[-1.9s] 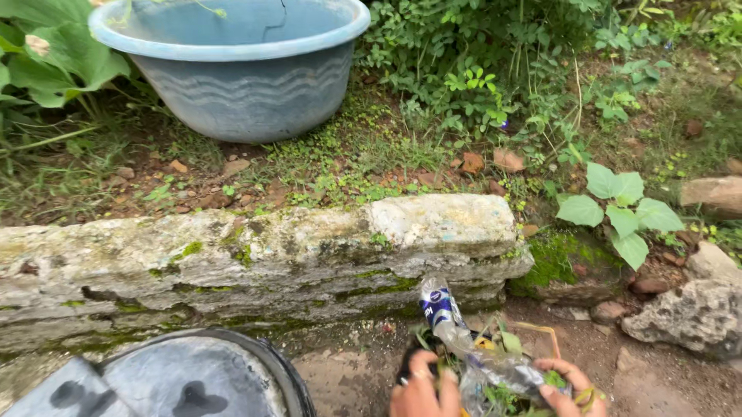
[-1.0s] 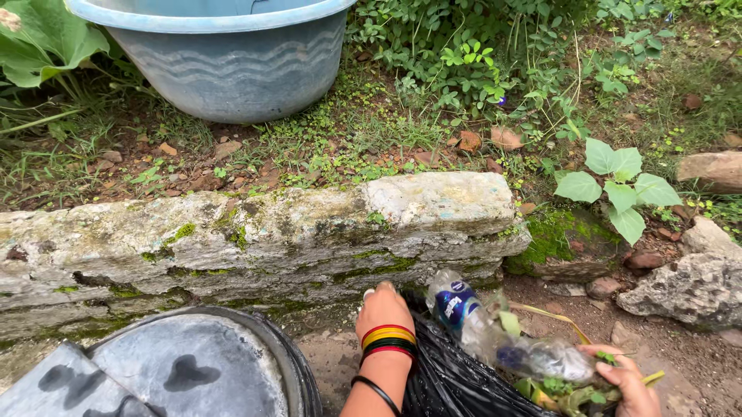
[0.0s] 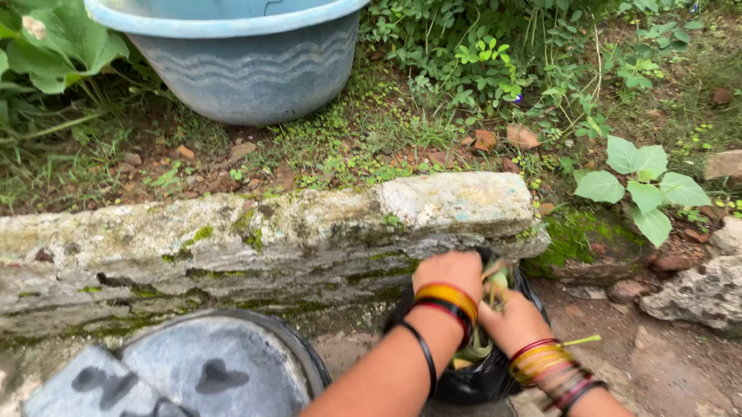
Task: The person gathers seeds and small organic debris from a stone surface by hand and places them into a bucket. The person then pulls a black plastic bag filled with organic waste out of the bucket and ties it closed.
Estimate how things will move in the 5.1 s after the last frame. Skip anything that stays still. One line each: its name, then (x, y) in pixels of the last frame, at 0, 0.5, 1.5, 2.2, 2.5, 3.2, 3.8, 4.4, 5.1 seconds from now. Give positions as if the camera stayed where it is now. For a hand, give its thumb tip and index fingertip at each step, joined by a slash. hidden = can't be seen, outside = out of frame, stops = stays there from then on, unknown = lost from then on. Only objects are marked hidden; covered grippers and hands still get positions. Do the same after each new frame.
black plastic bag of waste: (466, 336) (452, 330) (447, 338) (459, 336) (459, 334) (470, 328) (473, 342) (461, 352) (469, 354)
left hand: (470, 271)/(466, 272) (446, 313)/(440, 306) (505, 357)/(469, 298) (471, 341)/(485, 295) (482, 333)/(490, 284) (501, 367)/(509, 335) (428, 312)/(413, 294) (454, 262)/(455, 258) (498, 249)/(504, 221)
right hand: (479, 303)/(484, 294) (445, 318)/(452, 304) (530, 294)/(520, 304) (542, 384)/(563, 366) (524, 391)/(527, 368) (605, 272)/(603, 279) (533, 298)/(539, 284) (533, 247)/(529, 232) (484, 268)/(469, 256)

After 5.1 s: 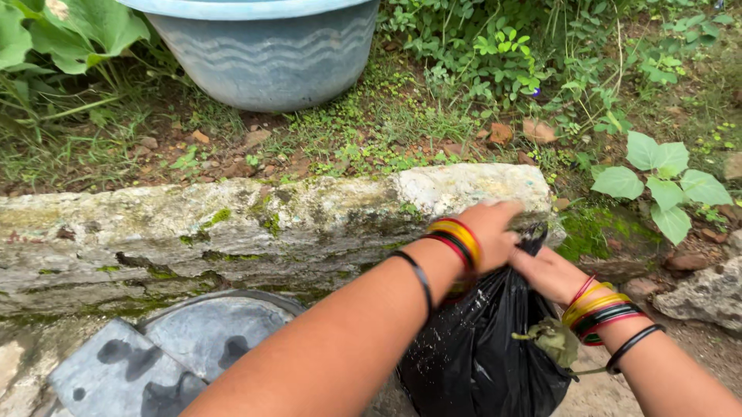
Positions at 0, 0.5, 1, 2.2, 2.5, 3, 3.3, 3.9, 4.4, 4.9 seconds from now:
black plastic bag of waste: (485, 342) (497, 355) (509, 358) (497, 350) (490, 343) (478, 337) (457, 331) stops
grey bucket: (209, 371) (209, 371) (209, 371) (209, 371) (209, 371) (209, 371) (209, 371) (209, 371) (171, 404) (120, 414)
round grey bucket lid: (185, 353) (185, 353) (185, 353) (185, 353) (185, 353) (185, 353) (185, 353) (185, 353) (188, 369) (209, 338)
left hand: (521, 235)/(529, 208) (524, 246)/(507, 226) (534, 304)/(529, 252) (506, 284)/(512, 264) (507, 252)/(521, 235) (443, 254)/(446, 254) (434, 275)/(440, 276) (183, 284)/(113, 237) (26, 303)/(97, 310) outside/(9, 256)
right hand: (504, 256)/(489, 244) (530, 250)/(522, 259) (533, 288)/(536, 284) (530, 289)/(517, 279) (526, 262)/(535, 251) (562, 283)/(561, 277) (581, 326)/(563, 307) (299, 282)/(311, 250) (240, 282)/(273, 273) (261, 256)/(291, 256)

